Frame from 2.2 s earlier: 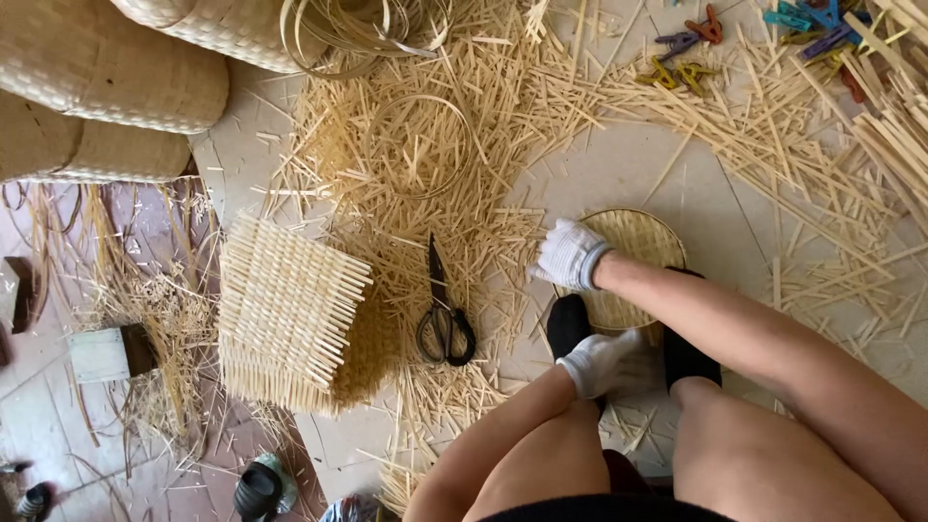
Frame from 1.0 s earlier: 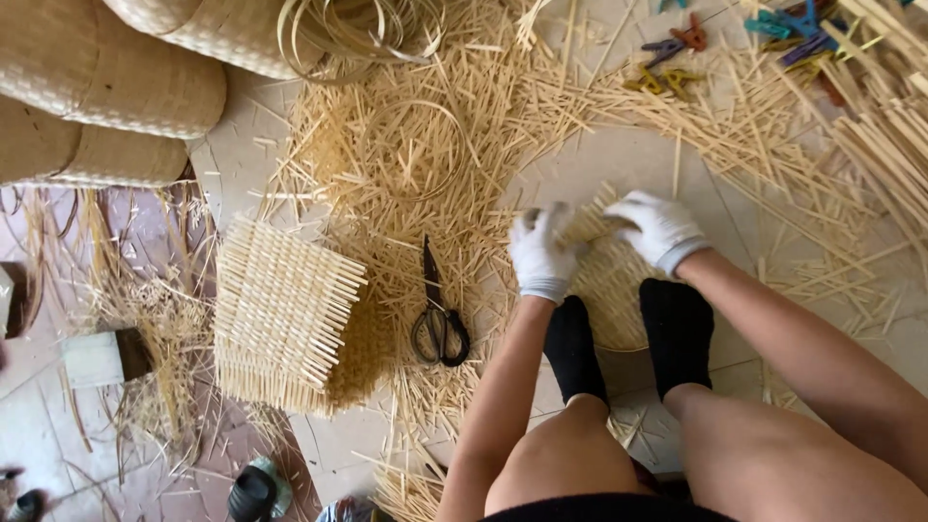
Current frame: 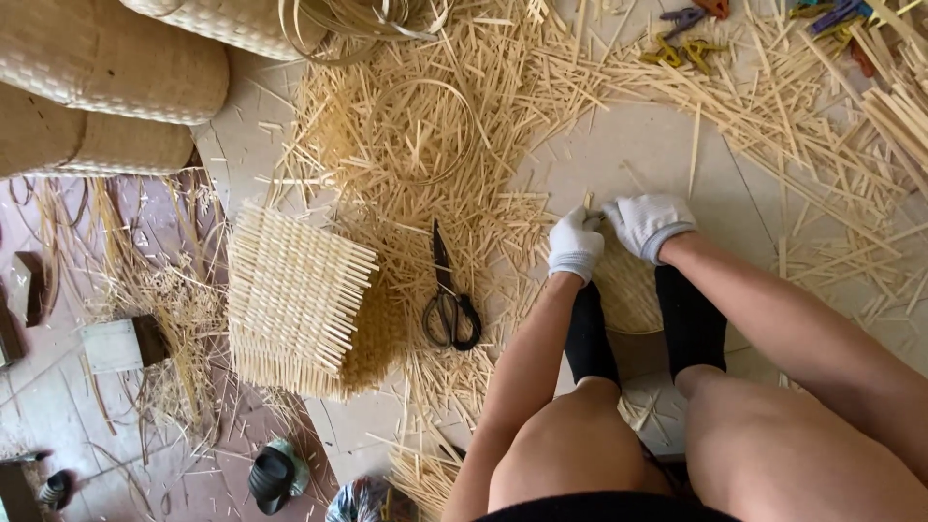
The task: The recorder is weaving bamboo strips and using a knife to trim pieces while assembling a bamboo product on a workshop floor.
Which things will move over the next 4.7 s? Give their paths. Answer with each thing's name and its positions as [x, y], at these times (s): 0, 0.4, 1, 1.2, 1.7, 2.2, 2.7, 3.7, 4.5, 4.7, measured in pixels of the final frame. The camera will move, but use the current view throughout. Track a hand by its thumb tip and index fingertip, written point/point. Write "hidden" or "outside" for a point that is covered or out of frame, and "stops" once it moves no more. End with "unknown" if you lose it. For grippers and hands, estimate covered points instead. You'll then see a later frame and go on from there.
round woven bamboo tray: [625, 278] [630, 279] [628, 274] [623, 256] [601, 186] [615, 177] [689, 192] [602, 190] [577, 188] [577, 188]
wooden disc mold with block handle: hidden hidden hidden hidden [586, 166] [596, 160] [636, 196] [647, 183] [630, 179] [630, 179]
left hand: [594, 222]/[597, 215] [581, 259]/[576, 248] [579, 251]/[578, 244] [567, 252]/[560, 235] [585, 215]/[573, 169] [582, 197]/[586, 184] [595, 244]/[594, 237] [594, 302]/[597, 296] [520, 305]/[511, 295] [477, 327]/[447, 312]
right hand: [606, 204]/[620, 213] [610, 212]/[621, 207] [591, 211]/[613, 215] [601, 194]/[627, 205] [621, 197]/[619, 173] [629, 180]/[626, 166] [673, 221]/[705, 175] [622, 201]/[627, 139] [649, 209]/[648, 163] [725, 202]/[680, 185]

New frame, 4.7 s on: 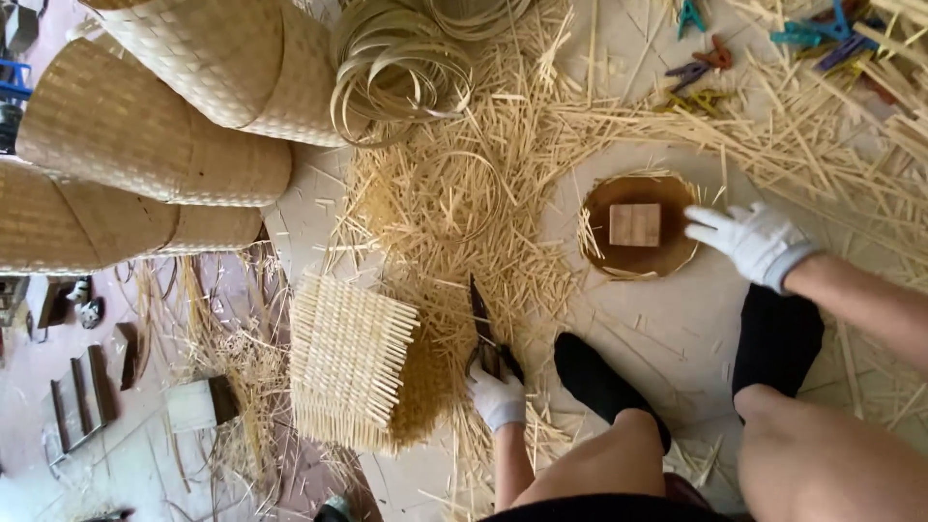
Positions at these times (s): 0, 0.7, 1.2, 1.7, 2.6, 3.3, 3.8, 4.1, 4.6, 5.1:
round woven bamboo tray: [590, 236] [626, 280] [623, 271] [640, 257] [642, 243] [636, 257] [633, 256] [643, 245] [639, 241] [649, 243]
black scissors: [487, 344] [552, 399] [586, 367] [597, 366] [588, 376] [603, 353] [599, 354] [603, 354] [594, 359] [604, 358]
wooden disc mold with block handle: [639, 225] [603, 281] [597, 278] [612, 258] [611, 266] [615, 250] [608, 257] [621, 231] [612, 242] [627, 230]
left hand: [505, 371]/[476, 357] [566, 412]/[553, 408] [592, 375]/[577, 355] [611, 368]/[599, 357] [601, 383]/[586, 374] [612, 362]/[595, 348] [596, 352]/[593, 360] [611, 354]/[610, 366] [608, 371]/[595, 363] [617, 362]/[605, 340]
right hand: [733, 240]/[687, 227] [648, 290]/[620, 264] [654, 287]/[606, 275] [654, 276]/[631, 216] [657, 274]/[648, 168] [644, 289]/[613, 226] [650, 283]/[625, 226] [668, 262]/[631, 213] [651, 270]/[620, 196] [669, 264]/[629, 187]

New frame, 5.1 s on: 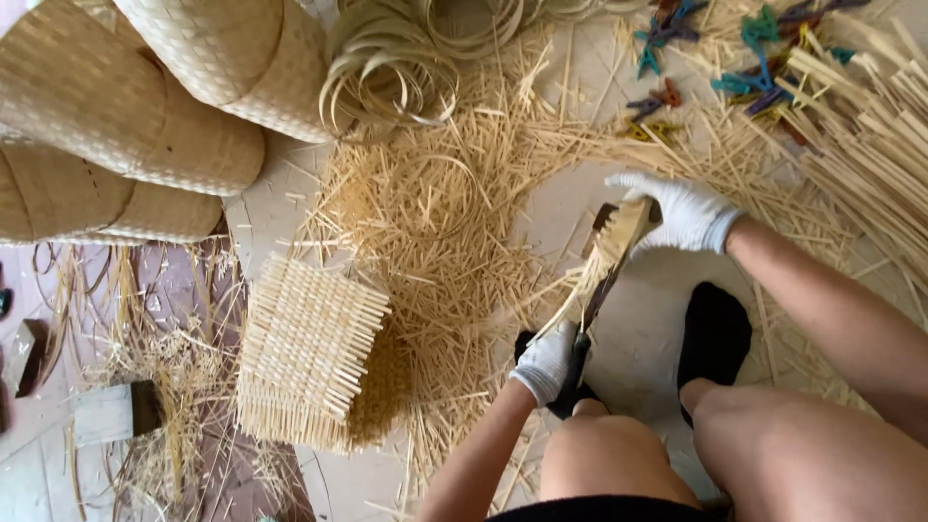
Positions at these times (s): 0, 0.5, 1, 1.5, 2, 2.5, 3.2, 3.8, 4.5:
round woven bamboo tray: [619, 236] [618, 241] [628, 244] [634, 241] [634, 240] [625, 245] [612, 237] [671, 261] [693, 262]
black scissors: [584, 328] [584, 326] [588, 334] [593, 326] [599, 313] [578, 316] [592, 286] [590, 338] [491, 320]
wooden disc mold with block handle: [603, 219] [596, 232] [606, 237] [612, 234] [609, 233] [598, 237] [594, 226] [639, 225] [638, 249]
left hand: [590, 344]/[578, 325] [577, 343]/[564, 331] [585, 356]/[568, 348] [584, 359]/[568, 345] [594, 335]/[584, 349] [585, 342]/[570, 344] [575, 327]/[564, 319] [562, 386]/[543, 382] [478, 338]/[466, 343]
right hand: [639, 251]/[606, 180] [635, 261]/[615, 206] [644, 254]/[626, 203] [648, 258]/[623, 196] [645, 260]/[633, 219] [623, 264]/[622, 203] [618, 250]/[608, 211] [643, 228]/[648, 166] [673, 245]/[665, 209]

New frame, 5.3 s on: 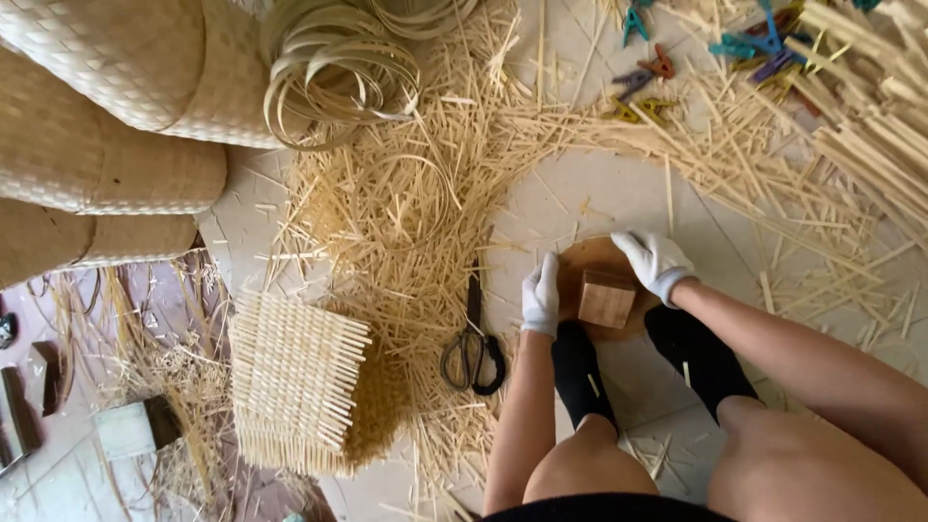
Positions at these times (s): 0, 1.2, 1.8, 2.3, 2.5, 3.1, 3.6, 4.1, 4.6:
round woven bamboo tray: [610, 328] [661, 304] [612, 286] [611, 290] [610, 295] [602, 284] [602, 281] [608, 288] [605, 292]
wooden disc mold with block handle: [605, 291] [615, 289] [446, 301] [443, 316] stops
left hand: [547, 254]/[564, 257] [614, 310]/[628, 272] [466, 300]/[407, 302] [549, 275]/[550, 267] [553, 277]/[553, 273] [548, 295]/[540, 293] [542, 271]/[538, 258] [553, 268]/[550, 262] [547, 258]/[546, 249]
right hand: [615, 237]/[616, 238] [622, 231]/[626, 222] [619, 229]/[614, 225] [576, 248]/[581, 238] [563, 251]/[564, 252] [599, 236]/[597, 227] [646, 285]/[664, 278] [563, 244]/[567, 239] [634, 256]/[648, 246]

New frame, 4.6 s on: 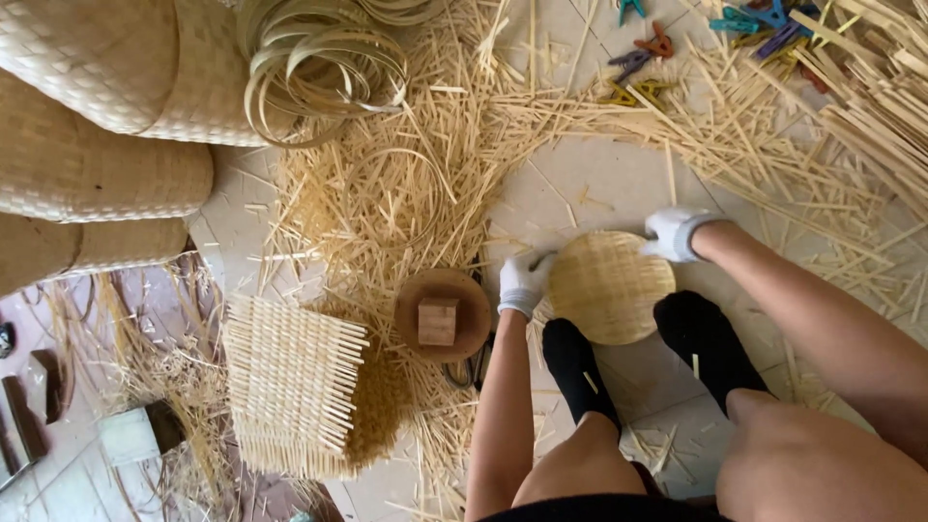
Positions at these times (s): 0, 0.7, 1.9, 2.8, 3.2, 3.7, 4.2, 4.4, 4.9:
round woven bamboo tray: [610, 287] [608, 267] [621, 280] [620, 290] [619, 294] [619, 298] [619, 294] stops
thin bamboo rim strip: hidden hidden hidden [588, 245] [582, 251] [587, 250] [594, 242] [595, 241] [667, 241]
left hand: [550, 252]/[548, 243] [541, 248]/[542, 239] [568, 277]/[563, 261] [562, 277]/[552, 255] [560, 283]/[559, 263] [569, 267]/[565, 259] [582, 266]/[572, 253] stops
right hand: [640, 249]/[654, 239] [645, 228]/[668, 235] [919, 174]/outside [614, 233]/[613, 228] [609, 234]/[605, 232] [607, 246]/[610, 236] [609, 240]/[608, 234] [606, 240]/[608, 231] [653, 120]/[672, 89]

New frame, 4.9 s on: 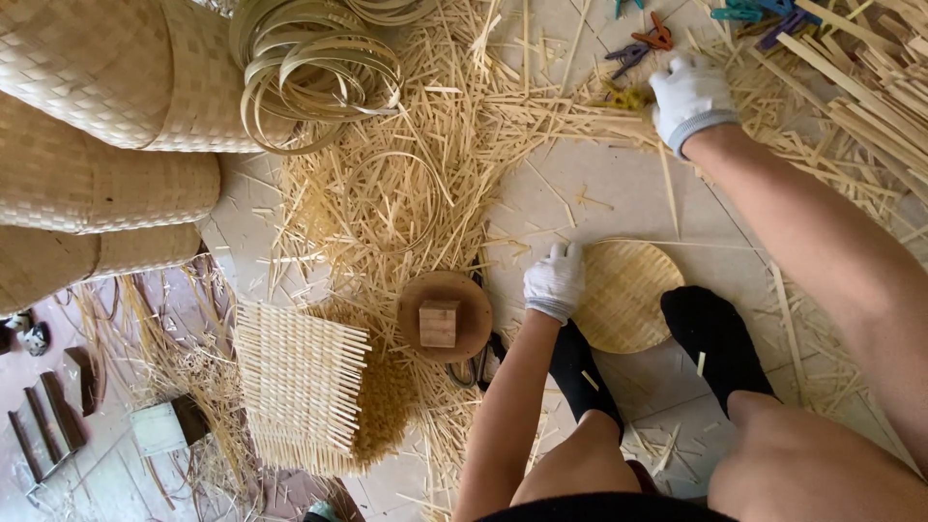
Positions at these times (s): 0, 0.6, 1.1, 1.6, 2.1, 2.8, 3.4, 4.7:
thin bamboo rim strip: [667, 242] [661, 239] [591, 242] [605, 227] [601, 169] [584, 241] [589, 240] [597, 228]
yellow spring clip: [651, 96] [633, 167] [613, 222] [591, 336] stops
left hand: [579, 262]/[573, 254] [581, 259]/[573, 255] [578, 257]/[575, 254] [567, 263]/[559, 251] [568, 273]/[559, 265] [574, 295]/[560, 301] [567, 263]/[556, 260] [562, 289]/[568, 242]
right hand: [650, 115]/[670, 82] [651, 173]/[629, 162] [599, 231]/[609, 225] [631, 247]/[634, 214] [577, 246]/[573, 245] [632, 237]/[615, 221] [616, 240]/[616, 226] [628, 230]/[631, 220]

